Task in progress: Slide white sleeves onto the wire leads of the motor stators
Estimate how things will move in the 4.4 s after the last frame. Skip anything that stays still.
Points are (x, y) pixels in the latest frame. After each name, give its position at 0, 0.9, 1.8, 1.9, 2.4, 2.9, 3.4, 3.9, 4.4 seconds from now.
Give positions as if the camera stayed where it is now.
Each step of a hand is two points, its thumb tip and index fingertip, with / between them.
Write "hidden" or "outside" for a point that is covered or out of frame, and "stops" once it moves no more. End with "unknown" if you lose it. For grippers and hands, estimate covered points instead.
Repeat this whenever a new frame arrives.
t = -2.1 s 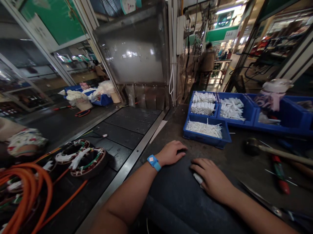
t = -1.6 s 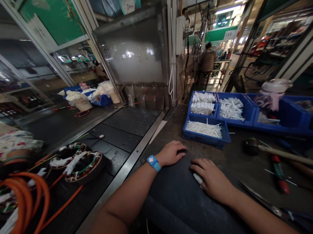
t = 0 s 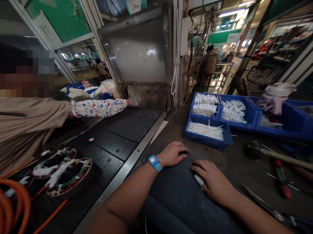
orange cable: hidden hidden (135, 114) (135, 114) (135, 114) (135, 114) (135, 114) (126, 159) (124, 173)
left hand: (187, 157)/(190, 152) (187, 156)/(190, 152) (187, 156)/(189, 152) (187, 157)/(189, 152) (187, 157)/(189, 152) (186, 157)/(189, 153) (169, 138)/(168, 131) (149, 134)/(149, 134) (154, 138)/(150, 138)

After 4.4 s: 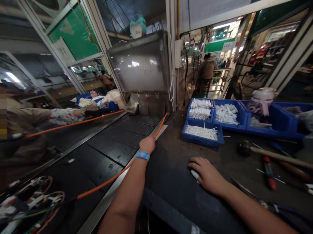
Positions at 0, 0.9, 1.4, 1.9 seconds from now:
orange cable: (130, 165) (143, 156) (187, 181) (183, 173)
left hand: (154, 140)/(151, 140) (130, 171)/(123, 178) (169, 211)/(169, 214) (161, 190)/(166, 181)

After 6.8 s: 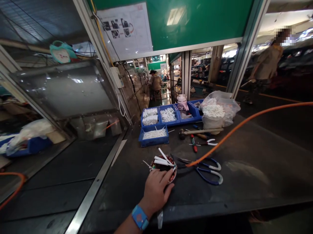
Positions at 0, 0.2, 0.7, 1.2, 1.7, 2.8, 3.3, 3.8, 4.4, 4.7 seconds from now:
motor stator with white leads: (164, 168) (164, 170) (163, 167) (164, 168) (165, 169) (166, 165) (165, 165) (166, 170) (168, 171) (165, 175)
orange cable: hidden (248, 146) (225, 154) (225, 154) (225, 154) (225, 154) (225, 154) (225, 154) (233, 151) (226, 153)
thin white cable tie: hidden hidden hidden hidden (186, 189) (178, 175) (179, 178) (173, 158) stops
left hand: (172, 184)/(175, 172) (173, 182)/(176, 173) (172, 180)/(175, 174) (173, 180)/(175, 175) (160, 187)/(153, 172) (174, 174)/(177, 172) (175, 178)/(177, 175) (173, 186)/(169, 169) (183, 186)/(172, 179) (173, 195)/(170, 179)

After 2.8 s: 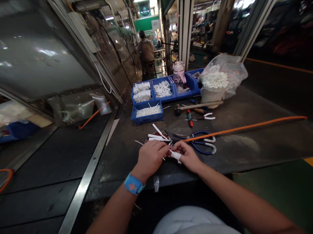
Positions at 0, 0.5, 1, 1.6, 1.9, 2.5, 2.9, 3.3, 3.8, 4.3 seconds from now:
motor stator with white leads: (159, 142) (158, 142) (159, 147) (161, 147) (158, 151) (156, 151) (156, 150) (156, 151) (156, 152) (154, 152)
orange cable: (245, 127) (245, 127) (245, 127) (231, 124) (219, 125) stops
thin white cable tie: (171, 151) (172, 154) (164, 133) stops
left hand: (167, 150)/(170, 148) (168, 154)/(170, 150) (166, 160)/(162, 145) (176, 160)/(165, 154) (167, 168)/(163, 155) (162, 165)/(161, 159) (162, 153)/(162, 154) (158, 155)/(156, 155) (164, 164)/(162, 157) (163, 168)/(161, 155)
right hand: (170, 156)/(174, 151) (176, 159)/(178, 166) (182, 134)/(177, 131) (220, 127)/(221, 127) (175, 134)/(171, 132) (167, 162)/(161, 138) (166, 165)/(162, 138) (166, 165)/(162, 139) (167, 163)/(163, 140) (164, 160)/(161, 155)

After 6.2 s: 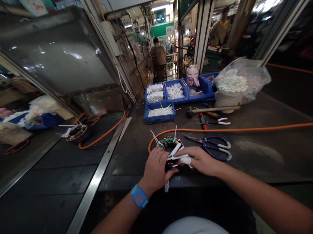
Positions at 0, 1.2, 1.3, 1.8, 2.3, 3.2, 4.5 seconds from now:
white sleeve: hidden (193, 121) (201, 136) (184, 169) (168, 161) (170, 152) (175, 165)
left hand: (178, 169)/(171, 156) (175, 159)/(172, 149) (175, 159)/(172, 147) (173, 163)/(172, 145) (166, 161)/(173, 145) (171, 154)/(172, 146) (165, 160)/(171, 145)
right hand: (179, 159)/(172, 158) (197, 121)/(196, 118) (207, 137)/(206, 134) (198, 182)/(188, 174) (172, 170)/(167, 165) (178, 160)/(175, 152) (183, 175)/(179, 171)

